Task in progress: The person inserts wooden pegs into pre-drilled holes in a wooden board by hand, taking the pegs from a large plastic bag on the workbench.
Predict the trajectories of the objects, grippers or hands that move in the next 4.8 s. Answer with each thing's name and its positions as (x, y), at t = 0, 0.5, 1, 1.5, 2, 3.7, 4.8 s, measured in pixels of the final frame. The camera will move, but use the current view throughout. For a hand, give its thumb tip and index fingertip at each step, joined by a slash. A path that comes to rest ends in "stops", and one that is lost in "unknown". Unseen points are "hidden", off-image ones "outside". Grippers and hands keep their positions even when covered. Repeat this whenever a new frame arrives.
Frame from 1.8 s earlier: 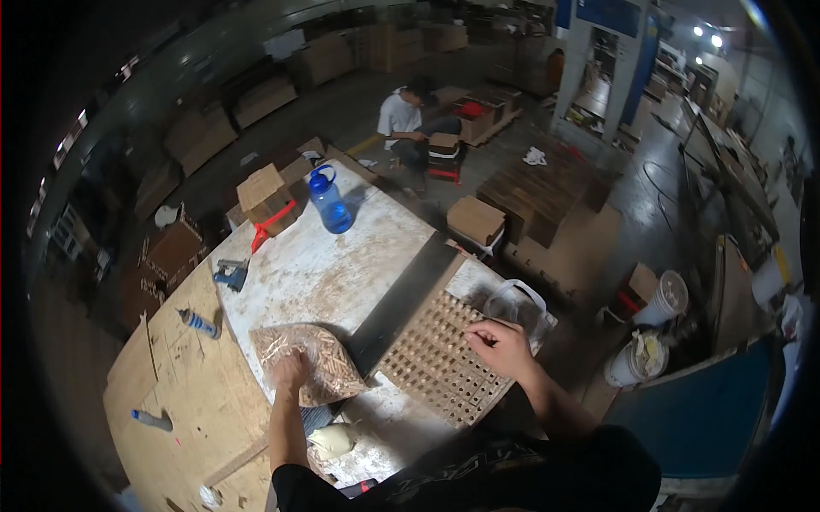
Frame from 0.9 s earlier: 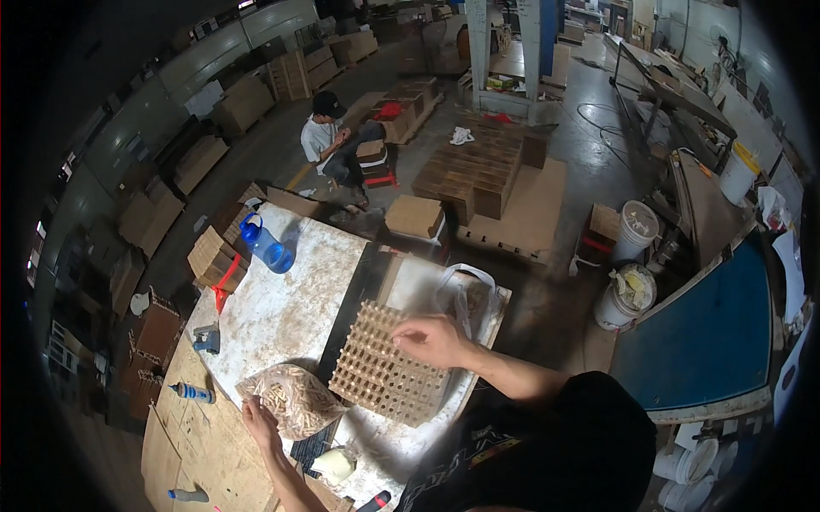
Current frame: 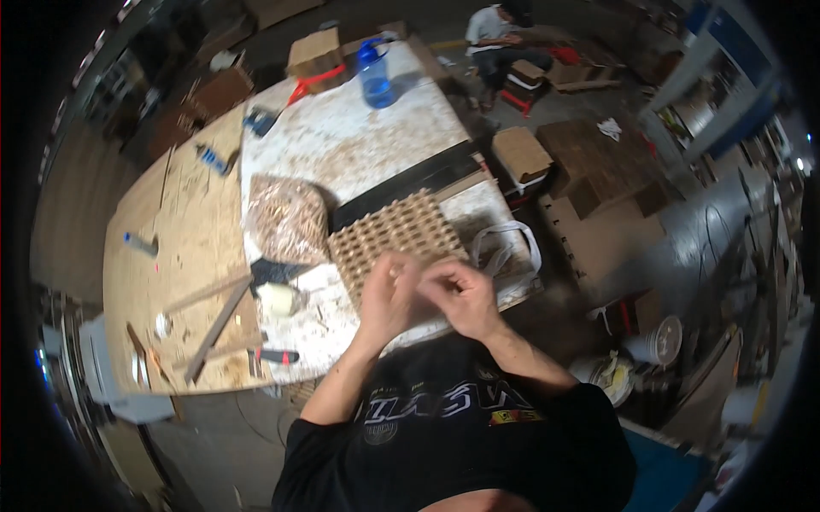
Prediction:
handful of wooden pegs: (395, 273) (370, 278) (368, 281) (368, 282) (384, 273) (380, 284) (370, 273)
wooden peg: (423, 263) (466, 255) (459, 253) (453, 255) (456, 255) hidden hidden
wooden peg: hidden hidden hidden hidden hidden (396, 296) (429, 262)
left hand: (412, 266)/(412, 267) (381, 265)/(383, 269) (380, 267)/(383, 270) (381, 271)/(383, 273) (397, 268)/(397, 266) (385, 263)/(393, 271) (374, 252)/(385, 260)
right hand: (420, 286)/(420, 276) (476, 251)/(474, 240) (466, 249)/(465, 241) (464, 256)/(464, 251) (460, 257)/(464, 250) (411, 287)/(411, 265) (438, 263)/(440, 255)

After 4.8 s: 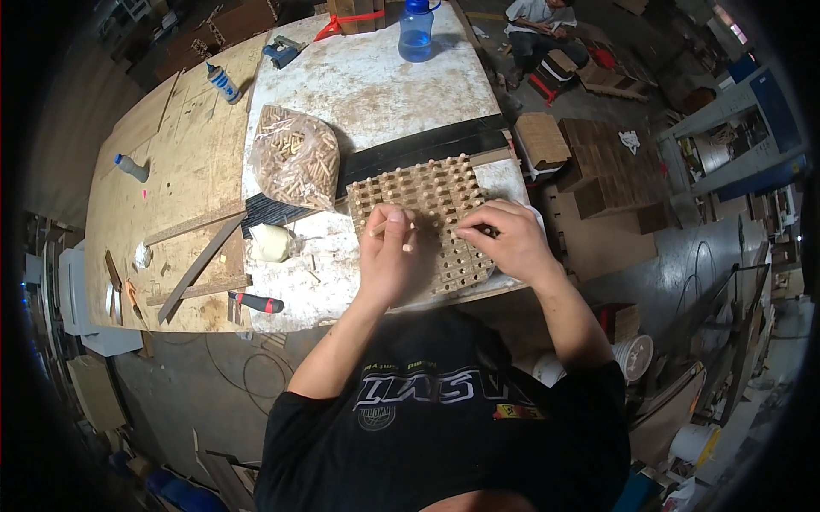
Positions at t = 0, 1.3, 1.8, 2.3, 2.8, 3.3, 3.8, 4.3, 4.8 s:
handful of wooden pegs: (388, 232) hidden (426, 253) (420, 254) hidden hidden hidden hidden hidden
wooden peg: hidden hidden hidden (473, 230) hidden hidden hidden (440, 233) (434, 241)
left hand: (398, 210)/(407, 220) (438, 239)/(445, 225) (435, 231)/(442, 228) (431, 228)/(439, 229) (640, 204)/(634, 195) (667, 236)/(651, 230) (639, 184)/(622, 178) (407, 185)/(410, 183) (406, 182)/(410, 178)
right hand: (462, 235)/(466, 226) (433, 242)/(433, 234) (450, 219)/(457, 207) (483, 229)/(489, 221) (585, 243)/(579, 249) (593, 236)/(592, 237) (572, 240)/(577, 234) (452, 236)/(449, 228) (441, 242)/(440, 231)

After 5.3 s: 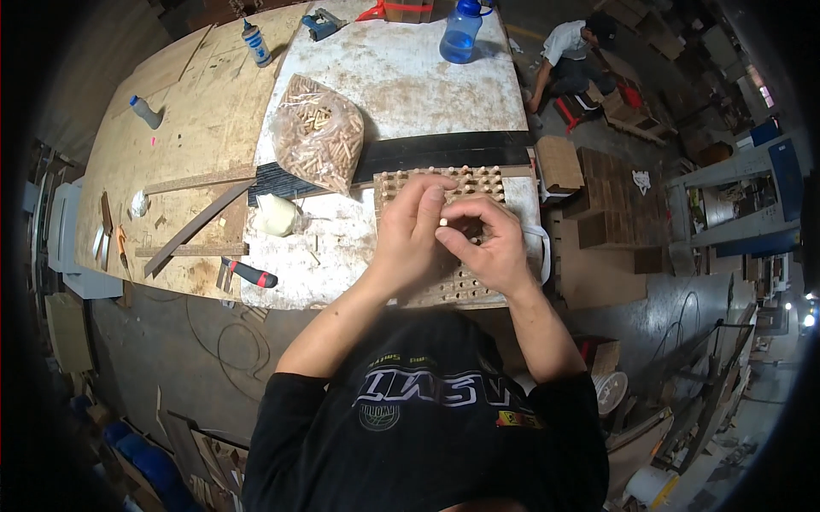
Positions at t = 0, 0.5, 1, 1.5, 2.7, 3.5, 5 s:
wooden peg: (443, 221) (460, 216) hidden hidden hidden hidden hidden
wooden peg: hidden hidden hidden hidden (429, 232) (426, 251) hidden
left hand: (437, 187)/(450, 183) (402, 179)/(423, 181) (387, 190)/(403, 186) (379, 182)/(393, 177) (396, 224)/(409, 221) (347, 217)/(375, 224) (356, 210)/(366, 192)
right hand: (439, 232)/(446, 216) (465, 220)/(469, 215) (443, 247)/(443, 245) (425, 242)/(425, 246) (441, 240)/(442, 231) (434, 251)/(432, 246) (410, 249)/(410, 242)

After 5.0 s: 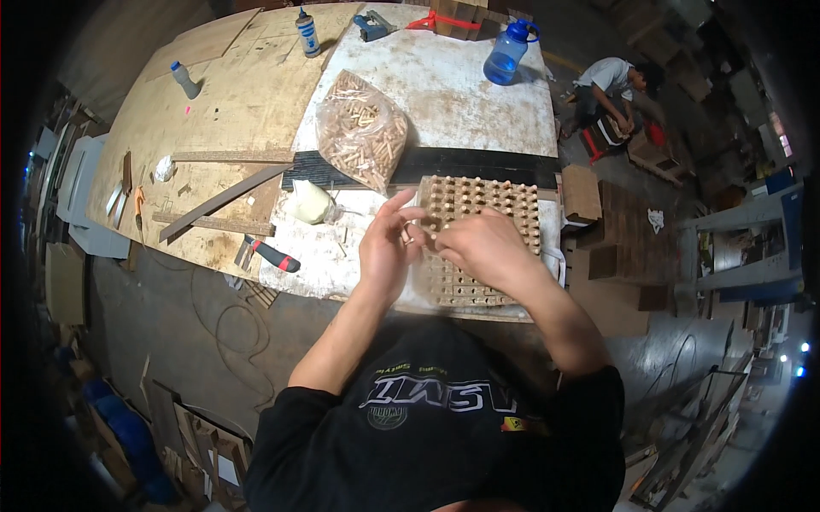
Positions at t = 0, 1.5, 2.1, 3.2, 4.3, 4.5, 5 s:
handful of wooden pegs: (407, 236) (427, 227) hidden hidden hidden hidden hidden
wooden peg: hidden hidden (514, 252) (538, 253) (496, 261) (498, 258) hidden
left hand: (401, 207)/(409, 192) (376, 190)/(422, 179) (492, 257)/(494, 232) (485, 261)/(485, 245) (463, 235)/(466, 218) (461, 234)/(465, 219) (351, 132)/(351, 128)
right hand: (447, 250)/(447, 244) (426, 244)/(428, 221) (524, 250)/(528, 244) (551, 258)/(555, 251) (504, 267)/(504, 261) (497, 267)/(503, 260) (498, 253)/(504, 248)

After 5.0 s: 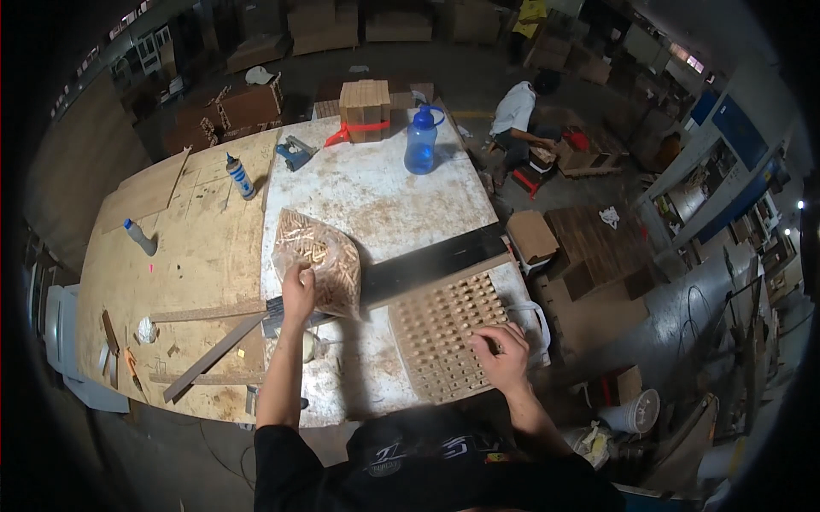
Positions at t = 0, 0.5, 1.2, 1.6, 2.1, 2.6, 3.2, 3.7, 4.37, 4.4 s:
handful of wooden pegs: hidden hidden hidden hidden (308, 251) hidden hidden hidden (414, 310) (414, 310)
wooden peg: hidden hidden hidden hidden hidden (403, 340) (492, 317) hidden hidden hidden
left hand: (309, 270)/(308, 266) (330, 270)/(328, 264) (339, 270)/(334, 265) (329, 258)/(322, 256) (314, 245)/(306, 251) (386, 287)/(398, 302) (400, 299)/(411, 321) (377, 311)/(389, 327) (389, 280)/(412, 291) (390, 280)/(412, 290)
right hand: (475, 338)/(477, 333) (481, 335)/(483, 332) (479, 336)/(484, 332) (478, 335)/(481, 331) (475, 333)/(479, 329) (410, 366)/(414, 342) (499, 324)/(499, 313) (478, 343)/(480, 339) (441, 348)/(442, 332) (437, 348)/(438, 333)

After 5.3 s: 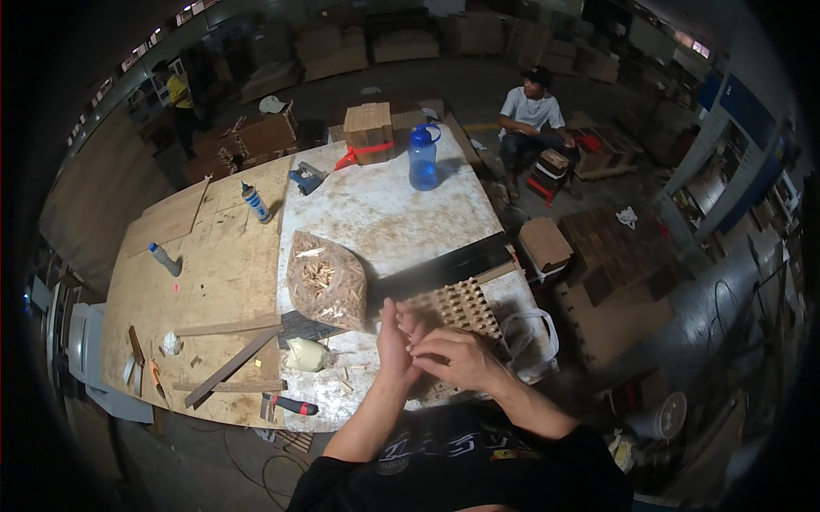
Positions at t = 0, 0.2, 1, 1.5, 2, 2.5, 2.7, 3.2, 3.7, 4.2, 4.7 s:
handful of wooden pegs: (407, 333) (407, 335) (355, 344) (365, 349) (399, 328) (378, 330) (378, 329) (377, 325) (396, 328) (365, 336) (369, 342)
wooden peg: (410, 349) (411, 346) (464, 336) (447, 357) hidden hidden hidden hidden hidden hidden hidden
wooden peg: hidden hidden hidden hidden (408, 357) (436, 358) (435, 364) hidden hidden hidden hidden
wooden peg: hidden hidden hidden hidden hidden hidden hidden hidden hidden (436, 346) (422, 369)
left hand: (385, 298)/(403, 310) (385, 299)/(401, 311) (334, 315)/(348, 323) (346, 321)/(360, 326) (383, 307)/(402, 315) (364, 309)/(379, 316) (365, 309)/(380, 316) (362, 305)/(380, 313) (379, 307)/(396, 315) (345, 313)/(361, 318) (346, 317)/(364, 322)
right hand: (420, 361)/(417, 351) (424, 358)/(418, 351) (473, 341)/(471, 333) (456, 354)/(455, 351) (422, 366)/(416, 350) (444, 358)/(444, 352) (445, 364)/(445, 361) (438, 369)/(437, 365) (416, 359)/(412, 350) (442, 345)/(444, 334) (430, 369)/(429, 365)

